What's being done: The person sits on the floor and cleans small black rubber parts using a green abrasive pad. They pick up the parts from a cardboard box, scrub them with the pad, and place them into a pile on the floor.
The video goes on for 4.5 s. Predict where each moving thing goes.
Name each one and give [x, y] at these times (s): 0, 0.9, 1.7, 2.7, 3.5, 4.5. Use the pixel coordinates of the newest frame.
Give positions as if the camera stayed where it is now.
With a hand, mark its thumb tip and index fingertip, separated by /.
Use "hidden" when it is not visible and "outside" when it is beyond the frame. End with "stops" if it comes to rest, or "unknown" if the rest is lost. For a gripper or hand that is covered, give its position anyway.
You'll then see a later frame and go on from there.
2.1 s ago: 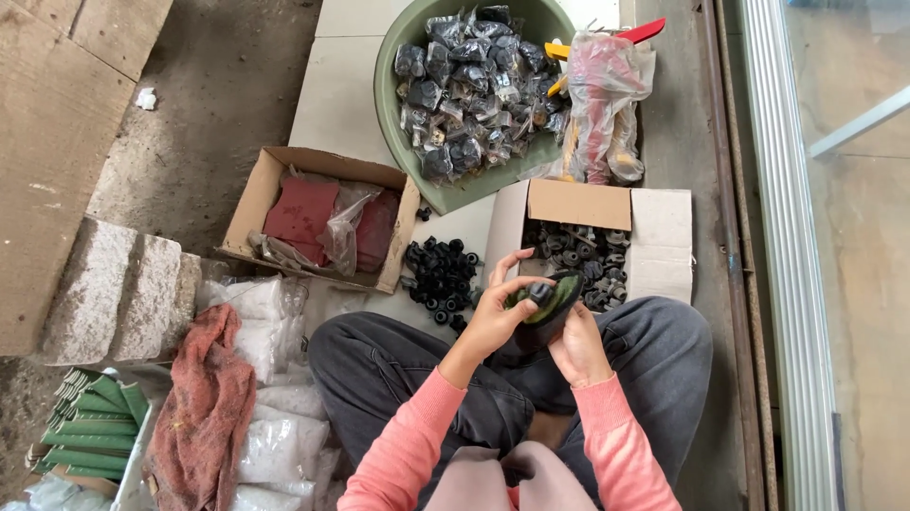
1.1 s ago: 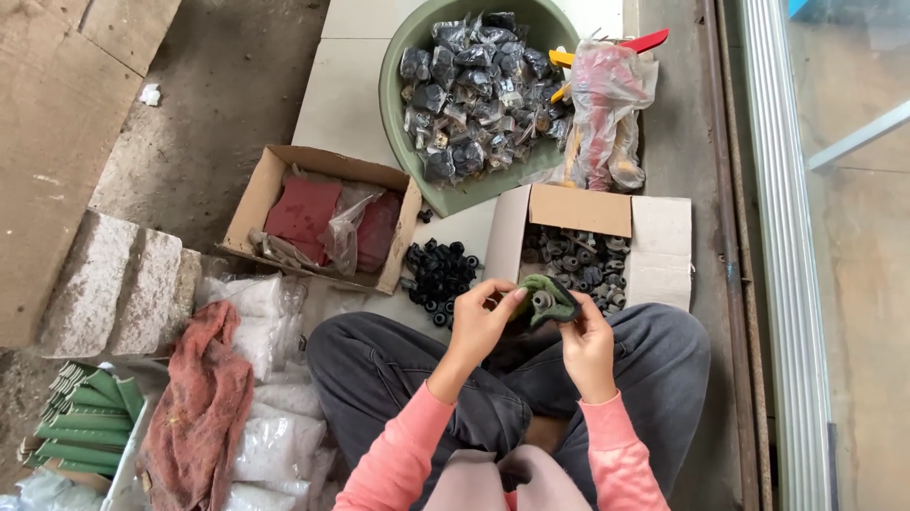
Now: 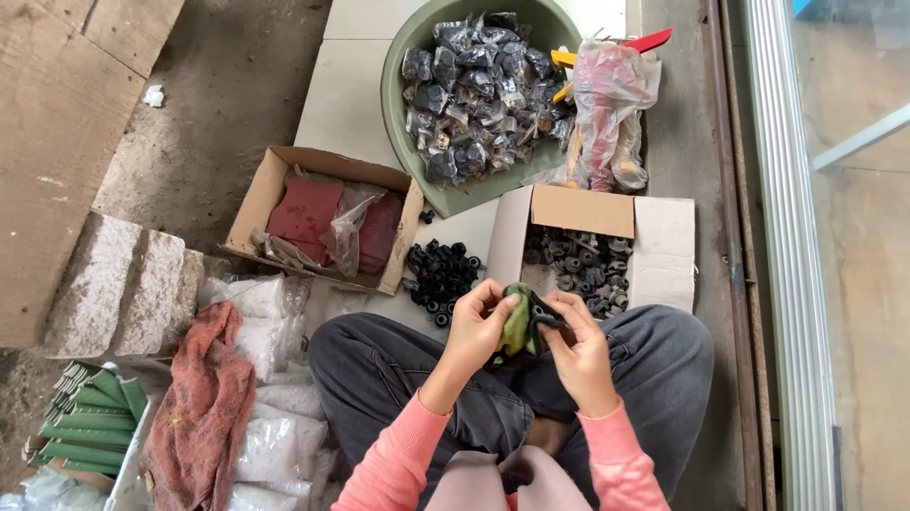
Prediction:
green and black abrasive pad: [519, 324] [532, 305] [522, 299] [525, 326] [525, 362] [511, 447]
small black rubber part: [535, 312] [530, 310] [522, 312] [521, 310] [522, 346] [505, 441]
left hand: [514, 297]/[513, 308] [533, 311]/[532, 296] [517, 315]/[517, 312] [517, 315]/[515, 305] [512, 347]/[514, 339] [498, 453]/[492, 449]
right hand: [542, 321]/[539, 302] [547, 321]/[544, 310] [533, 324]/[541, 300] [529, 308]/[534, 313] [534, 323]/[534, 324] [520, 420]/[522, 424]

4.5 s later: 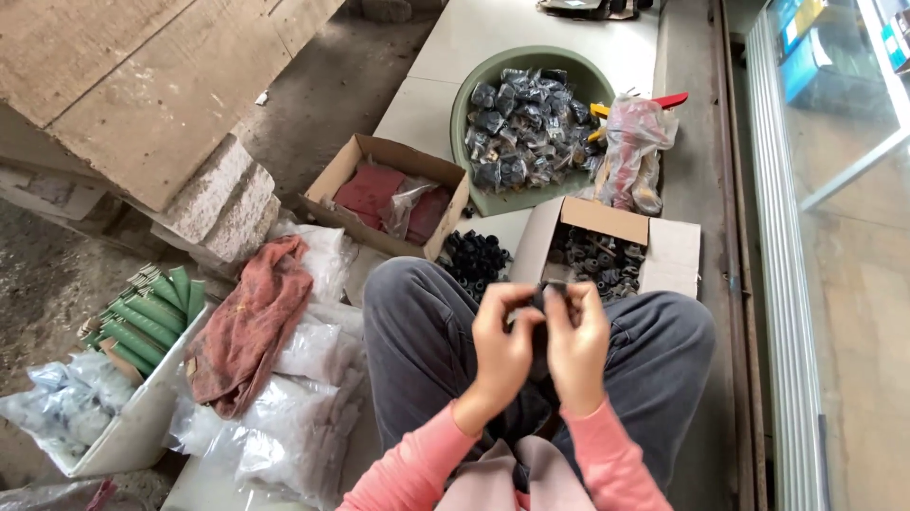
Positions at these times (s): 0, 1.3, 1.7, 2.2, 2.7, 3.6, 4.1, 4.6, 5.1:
green and black abrasive pad: [545, 305] [557, 205] [552, 240] [561, 209] [547, 218] [570, 217] [561, 213] [569, 227] [559, 228]
small black rubber part: [540, 299] [552, 210] [542, 218] [543, 212] [544, 217] [555, 210] [551, 217] [541, 213] [544, 213]
left hand: [536, 301]/[533, 290] [544, 212]/[544, 216] [527, 204]/[537, 216] [533, 200]/[546, 205] [542, 214]/[546, 218] [558, 212]/[558, 201] [553, 219]/[551, 208] [536, 205]/[548, 209] [545, 213]/[544, 212]
right hand: [552, 293]/[553, 297] [564, 214]/[561, 206] [579, 225]/[579, 219] [562, 218]/[560, 203] [555, 229]/[556, 218] [586, 226]/[585, 233] [563, 225]/[574, 211] [588, 225]/[587, 227] [576, 225]/[570, 220]

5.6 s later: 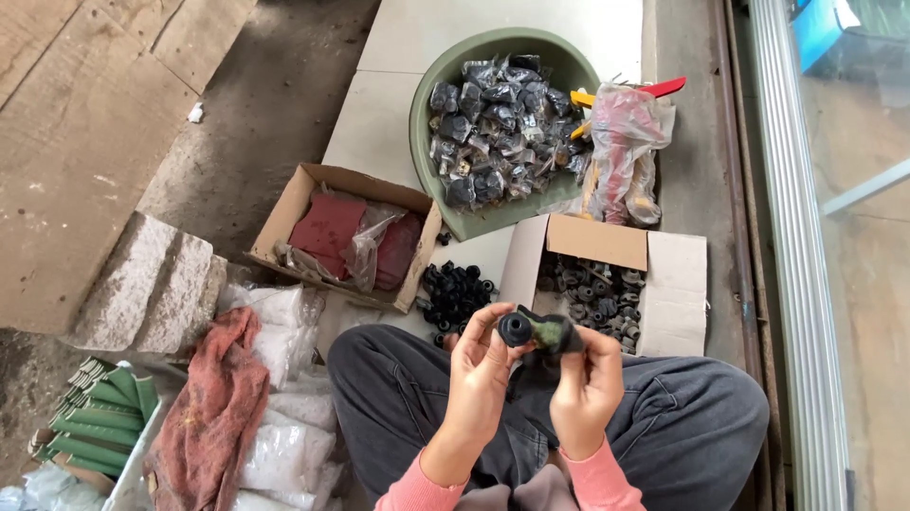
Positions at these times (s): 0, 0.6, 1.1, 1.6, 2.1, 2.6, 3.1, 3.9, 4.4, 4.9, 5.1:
green and black abrasive pad: [552, 338] [528, 356] [535, 349] [534, 354] [535, 342] [555, 346] [547, 344] [536, 356] [538, 357] [534, 349] [528, 351]
small black rubber part: [515, 329] [517, 331] [519, 329] [521, 329] [517, 334] [518, 335] [525, 348] [519, 348] [527, 356] [525, 358] [517, 354]
left hand: [503, 330]/[513, 309] [504, 328]/[515, 326] [513, 332]/[512, 325] [510, 329]/[517, 327] [511, 343]/[517, 319] [517, 353]/[497, 315] [539, 364]/[512, 320] [525, 359]/[517, 341] [530, 365]/[529, 351] [534, 364]/[523, 362] [519, 353]/[518, 348]
right hand: [576, 346]/[574, 335] [555, 350]/[551, 343] [556, 353]/[551, 347] [556, 354]/[549, 346] [557, 347]/[557, 338] [589, 332]/[591, 323] [565, 355]/[562, 343] [541, 358]/[534, 349] [555, 362]/[546, 352] [549, 368]/[543, 361] [552, 372]/[540, 366]

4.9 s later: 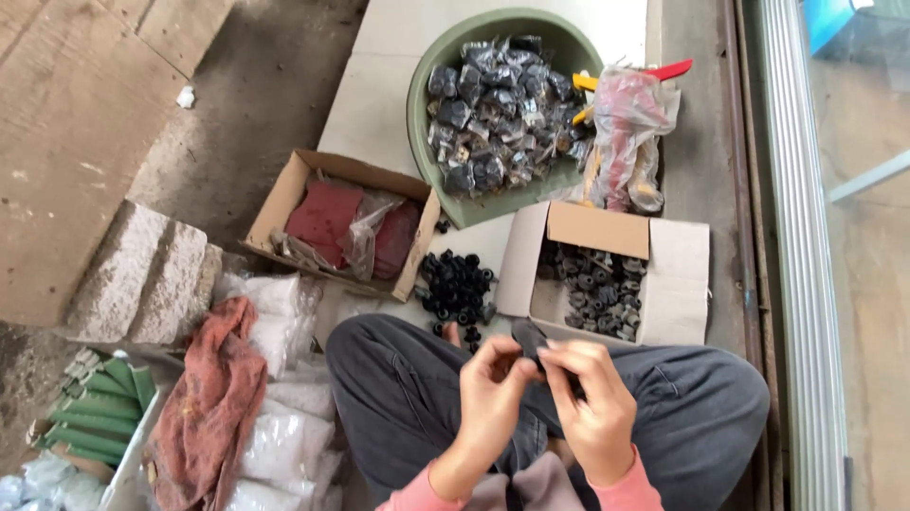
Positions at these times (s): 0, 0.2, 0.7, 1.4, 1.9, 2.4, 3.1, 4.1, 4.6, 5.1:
green and black abrasive pad: [535, 343] [528, 345] [532, 347] [578, 356] [504, 354] [539, 335] [498, 332] [561, 378] [583, 378] [582, 357]
small black rubber part: [525, 352] [517, 348] [522, 354] [525, 352] [497, 356] [528, 351] [473, 320] hidden hidden hidden
left hand: [534, 357]/[523, 355] [519, 347]/[518, 341] [533, 364]/[530, 355] [509, 357]/[530, 339] [510, 356]/[502, 350] [533, 363]/[522, 349] [462, 325]/[471, 321] [568, 318]/[559, 313] [577, 330]/[564, 296] [585, 303]/[591, 294]
right hand: [550, 362]/[544, 355] [553, 365]/[540, 360] [553, 362]/[542, 357] [619, 347]/[619, 341] [522, 363]/[515, 346] [556, 321]/[552, 321] [507, 331]/[503, 325] [584, 367]/[579, 369] [613, 369]/[609, 375] [626, 354]/[633, 342]

